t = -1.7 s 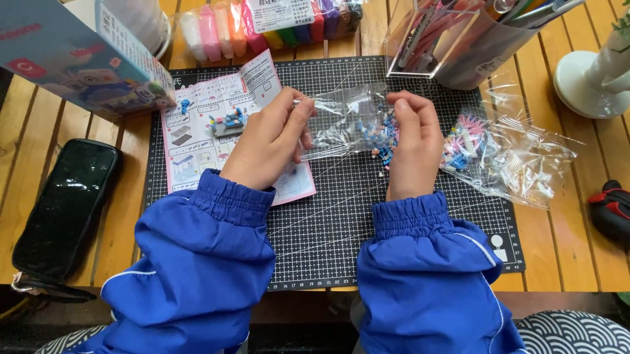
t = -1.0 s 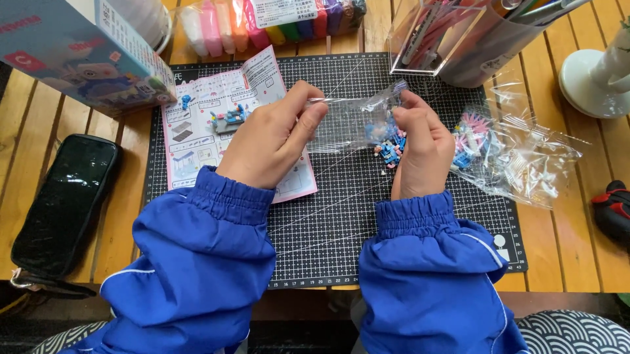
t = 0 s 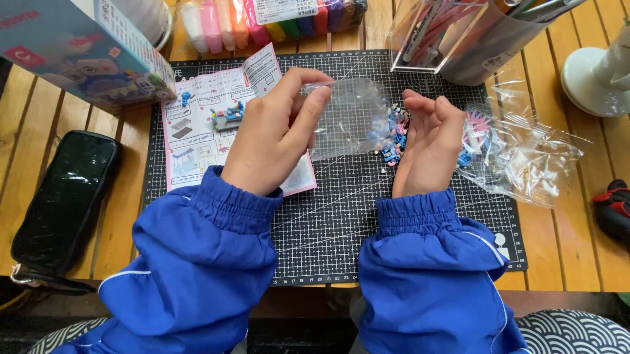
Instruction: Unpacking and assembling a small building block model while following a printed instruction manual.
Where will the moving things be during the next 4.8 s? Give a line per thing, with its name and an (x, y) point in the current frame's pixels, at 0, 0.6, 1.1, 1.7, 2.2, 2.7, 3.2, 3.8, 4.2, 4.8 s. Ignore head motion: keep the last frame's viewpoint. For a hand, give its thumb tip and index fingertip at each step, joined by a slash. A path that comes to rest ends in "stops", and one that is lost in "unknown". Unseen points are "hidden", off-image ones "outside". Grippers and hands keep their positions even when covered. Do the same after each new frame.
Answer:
small clear plastic bag: (348, 118) (344, 120) (336, 110) (352, 116) (346, 117) (340, 123) (339, 125) (312, 89) (301, 75) (321, 77)
left hand: (325, 95)/(330, 87) (320, 95)/(322, 89) (297, 80)/(311, 79) (302, 93)/(320, 80) (302, 93)/(319, 81) (299, 93)/(316, 91) (294, 97)/(309, 91) (255, 80)/(269, 61) (251, 83)/(257, 55) (279, 82)/(294, 46)
right hand: (442, 105)/(411, 103) (442, 104)/(414, 95) (444, 112)/(423, 85) (462, 112)/(438, 84) (445, 106)/(431, 88) (402, 133)/(408, 148) (418, 121)/(415, 141) (474, 97)/(436, 91) (377, 99)/(364, 73) (453, 102)/(446, 67)

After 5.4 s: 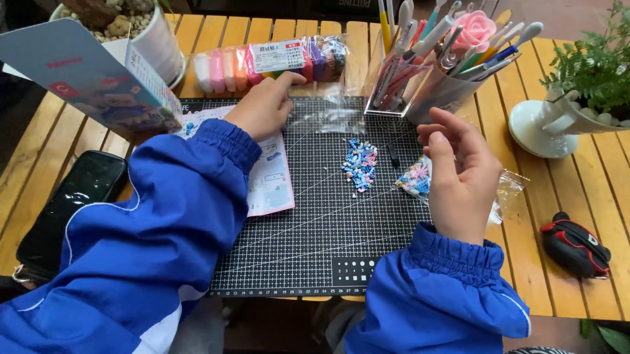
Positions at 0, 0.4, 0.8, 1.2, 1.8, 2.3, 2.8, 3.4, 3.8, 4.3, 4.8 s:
pink-edged instruction sheet: (262, 172) (262, 172) (262, 172) (233, 163) (248, 166) (254, 172) stops
left hand: (291, 103)/(305, 80) (284, 98)/(293, 66) (269, 191)/(261, 147) (313, 249)/(306, 204) (313, 241)/(305, 204) (351, 226)/(339, 188) (350, 208)/(340, 173) (348, 209)/(346, 171) (348, 207)/(349, 168) (338, 199)/(345, 159) (331, 195)/(347, 160)
right hand: (438, 136)/(433, 113) (434, 133)/(424, 116) (396, 152)/(391, 144) (381, 174)/(383, 150) (379, 167)/(380, 144) (386, 166)/(378, 147) (367, 198)/(370, 200) (359, 181)/(357, 181) (383, 163)/(378, 150) (385, 167)/(378, 147) (399, 171)/(388, 144)

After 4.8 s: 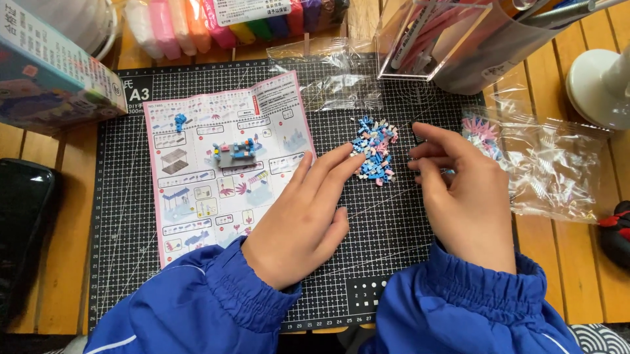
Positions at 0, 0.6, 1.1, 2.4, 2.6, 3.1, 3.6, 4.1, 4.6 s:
left hand: (340, 207)/(361, 158) (343, 196)/(361, 153) (333, 192)/(334, 132) (334, 195)/(327, 132) (338, 193)/(339, 139) (364, 218)/(364, 159) (362, 215)/(354, 157) (362, 215)/(356, 157) (361, 214)/(349, 155)
right hand: (430, 166)/(413, 128) (399, 169)/(395, 132) (347, 169)/(343, 152) (342, 165)/(338, 154) (370, 155)/(369, 142) (404, 157)/(388, 132) (410, 162)/(379, 142) (407, 164)/(370, 153) (407, 164)/(370, 157)

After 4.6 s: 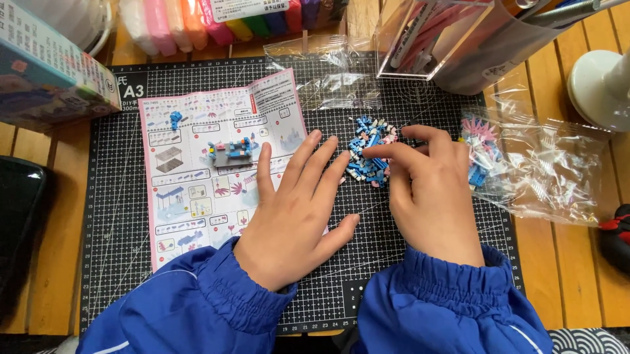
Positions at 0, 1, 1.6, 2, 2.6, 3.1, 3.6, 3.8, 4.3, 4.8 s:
pink-edged instruction sheet: (228, 173) (228, 173) (221, 176) (226, 184) (228, 188) (226, 185) (226, 185) (225, 182) (208, 184) (179, 187)
tiny light blue brick: hidden hidden hidden hidden hidden hidden (296, 192) (289, 189) (269, 192) (240, 195)
left hand: (357, 214)/(345, 154) (349, 212)/(352, 165) (327, 248)/(332, 199) (333, 251)/(338, 200) (340, 255)/(340, 205) (293, 189)/(310, 148) (258, 167)/(305, 145) (251, 167)/(294, 143) (238, 168)/(275, 145) (205, 170)/(255, 149)
right hand: (404, 164)/(367, 157) (374, 161)/(373, 158) (369, 159)/(369, 157) (373, 157)/(374, 157) (370, 156)/(371, 153) (348, 157)/(348, 154) (375, 157)/(375, 149) (366, 154)/(368, 152) (365, 153)/(366, 154) (299, 149)/(306, 145)

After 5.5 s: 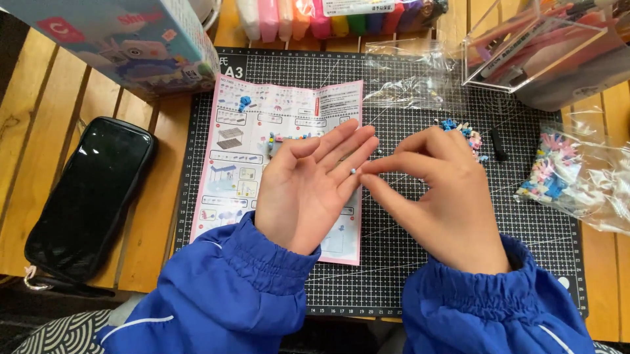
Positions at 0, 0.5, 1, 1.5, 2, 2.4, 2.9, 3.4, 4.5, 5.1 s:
partly built brick model on grey base: (281, 145) (281, 145) (281, 145) (281, 145) (281, 145) (281, 145) (281, 145) (281, 145) (309, 165) (313, 190)
tiny light blue brick: (353, 171) (370, 159) (379, 149) stops
left hand: (318, 142)/(355, 124) (331, 149)/(359, 122) (350, 180)/(357, 131) (342, 186)/(358, 145) (371, 161)/(375, 141) (382, 159)/(377, 156) (362, 201)/(353, 199) (265, 186)/(231, 133) (301, 183)/(295, 158) (224, 146)/(199, 123)
right hand: (366, 175)/(369, 168) (379, 158)/(382, 155) (389, 152)/(391, 145) (387, 150)/(386, 140) (392, 149)/(393, 147) (393, 156)/(390, 154) (393, 154)/(396, 151) (395, 155)/(395, 148) (349, 182)/(357, 130) (331, 208)/(332, 182)

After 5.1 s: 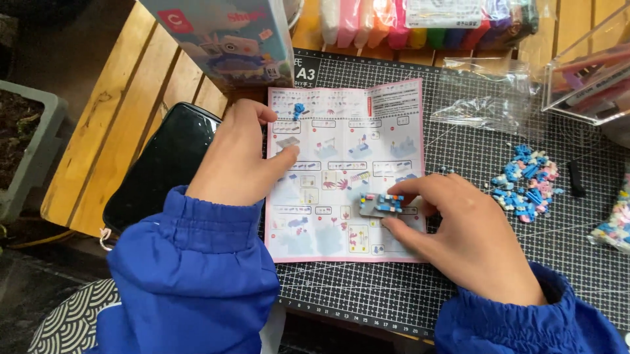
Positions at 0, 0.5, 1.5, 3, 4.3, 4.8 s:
partly built brick model on grey base: (381, 205) (381, 205) (381, 206) (379, 206) (389, 210) (406, 211)
left hand: (292, 148)/(271, 122) (272, 138)/(262, 109) (270, 137)/(268, 113) (294, 193)/(296, 197) (406, 150)/(403, 141) (485, 140)/(501, 135)
right hand: (390, 224)/(392, 198) (393, 226)/(395, 198) (394, 227)/(397, 198) (389, 227)/(394, 201) (398, 226)/(398, 197) (391, 230)/(405, 204)

